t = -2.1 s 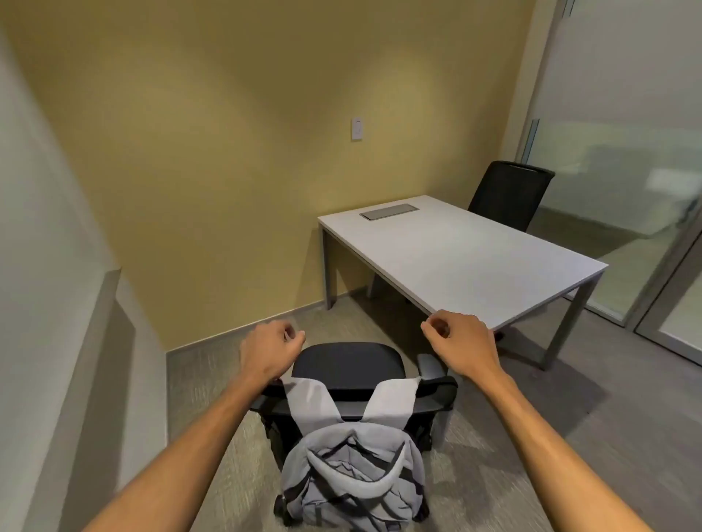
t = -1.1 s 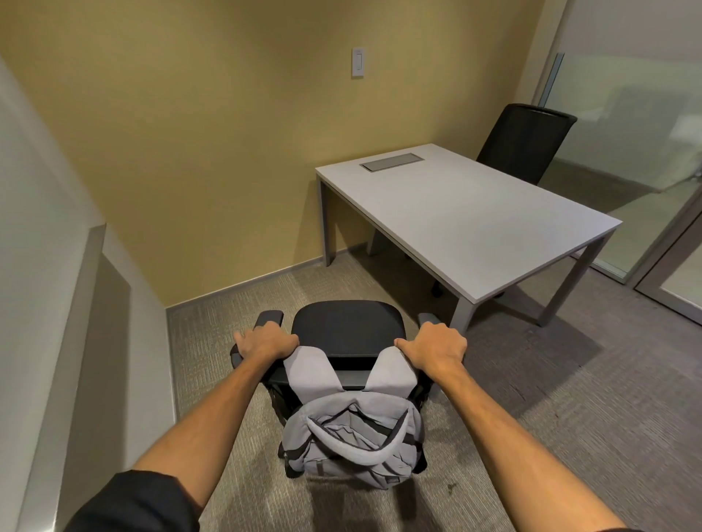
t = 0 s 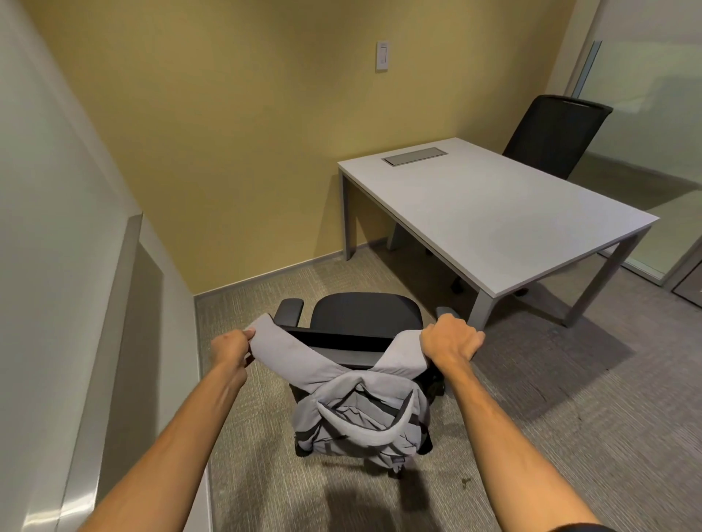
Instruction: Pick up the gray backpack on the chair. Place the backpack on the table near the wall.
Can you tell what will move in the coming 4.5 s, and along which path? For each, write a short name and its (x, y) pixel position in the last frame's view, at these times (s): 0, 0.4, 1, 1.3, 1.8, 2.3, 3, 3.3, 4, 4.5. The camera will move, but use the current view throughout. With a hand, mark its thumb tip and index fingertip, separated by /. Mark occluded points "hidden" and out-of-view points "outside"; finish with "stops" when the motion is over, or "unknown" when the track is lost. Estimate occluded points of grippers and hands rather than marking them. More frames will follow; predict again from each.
gray backpack: (360, 417) (362, 427) (410, 447) (438, 457) (523, 424) (611, 348) (629, 273) (561, 181) (394, 144) (305, 106)
left hand: (252, 336)/(249, 337) (245, 360)/(244, 363) (294, 372)/(297, 378) (325, 367)/(313, 382) (402, 330)/(382, 308) (479, 307)/(478, 266) (539, 106)/(540, 110) (478, 23)/(484, 9) (339, 26)/(337, 50) (279, 110)/(275, 104)
right hand: (432, 326)/(437, 337) (434, 327)/(439, 336) (481, 326)/(476, 331) (498, 330)/(498, 333) (613, 185)/(617, 192) outside outside (686, 119)/(629, 109) (448, 104)/(463, 81) (364, 72)/(387, 66)

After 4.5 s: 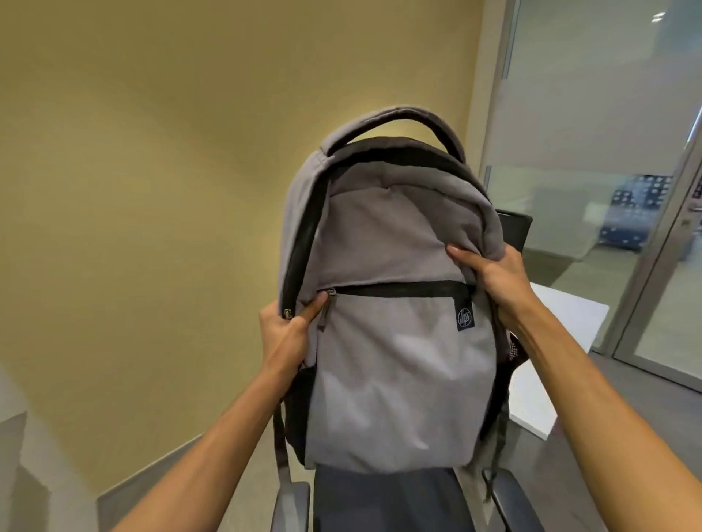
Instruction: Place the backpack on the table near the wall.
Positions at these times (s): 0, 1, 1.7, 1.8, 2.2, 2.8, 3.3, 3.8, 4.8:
gray backpack: (395, 302) (305, 252) (278, 220) (279, 221) (296, 220) (311, 214) (317, 227) (318, 229) (309, 226)
left hand: (327, 294)/(323, 289) (282, 250)/(276, 266) (275, 223)/(273, 223) (276, 223)/(274, 223) (289, 220)/(290, 227) (308, 224)/(307, 232) (315, 239)/(312, 244) (314, 242)/(309, 249) (306, 244)/(295, 246)
right hand: (448, 246)/(457, 233) (361, 258)/(372, 262) (333, 227)/(349, 239) (335, 226)/(350, 238) (337, 222)/(351, 229) (344, 223)/(352, 226) (346, 234)/(354, 237) (343, 235)/(356, 236) (342, 233)/(350, 227)

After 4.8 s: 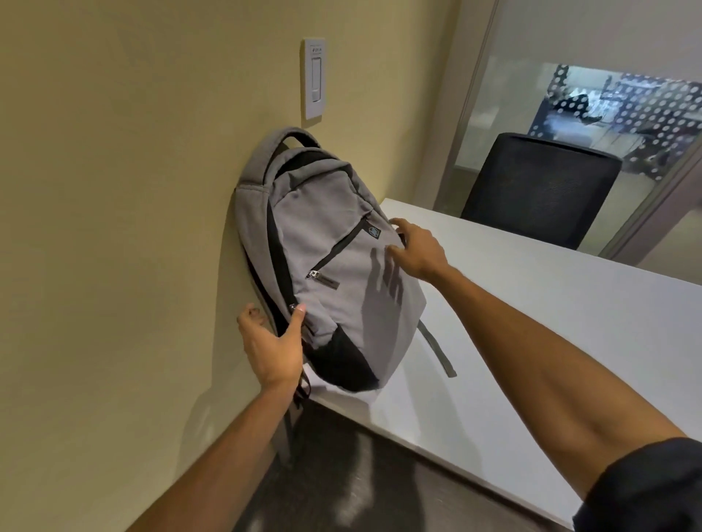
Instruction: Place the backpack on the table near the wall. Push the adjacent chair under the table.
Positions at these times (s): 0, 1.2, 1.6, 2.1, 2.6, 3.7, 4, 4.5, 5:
gray backpack: (331, 269) (375, 315) stops

